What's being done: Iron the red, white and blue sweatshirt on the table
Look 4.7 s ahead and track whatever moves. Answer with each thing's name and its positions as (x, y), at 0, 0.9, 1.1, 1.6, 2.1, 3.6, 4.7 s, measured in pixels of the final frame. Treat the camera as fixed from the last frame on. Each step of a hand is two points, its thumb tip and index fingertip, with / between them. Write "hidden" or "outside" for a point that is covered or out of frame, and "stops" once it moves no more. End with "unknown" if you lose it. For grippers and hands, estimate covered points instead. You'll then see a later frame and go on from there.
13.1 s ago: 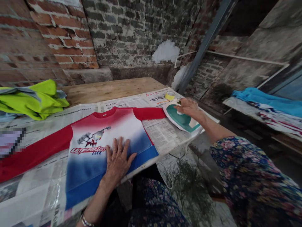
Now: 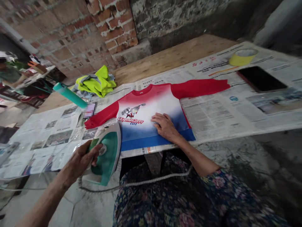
teal and white iron: (104, 156) (147, 124) (150, 127) (143, 117) (157, 117) (175, 121) (176, 110)
left hand: (107, 143)/(96, 156) (154, 113)/(144, 117) (157, 116)/(145, 121) (147, 103)/(142, 108) (162, 103)/(157, 108) (131, 117)/(129, 110) (182, 152)/(184, 141)
right hand: (154, 125)/(148, 123) (184, 135)/(177, 128) (184, 134)/(178, 129) (185, 134)/(177, 127) (190, 133)/(183, 128) (170, 112)/(171, 108) (165, 103)/(173, 98)

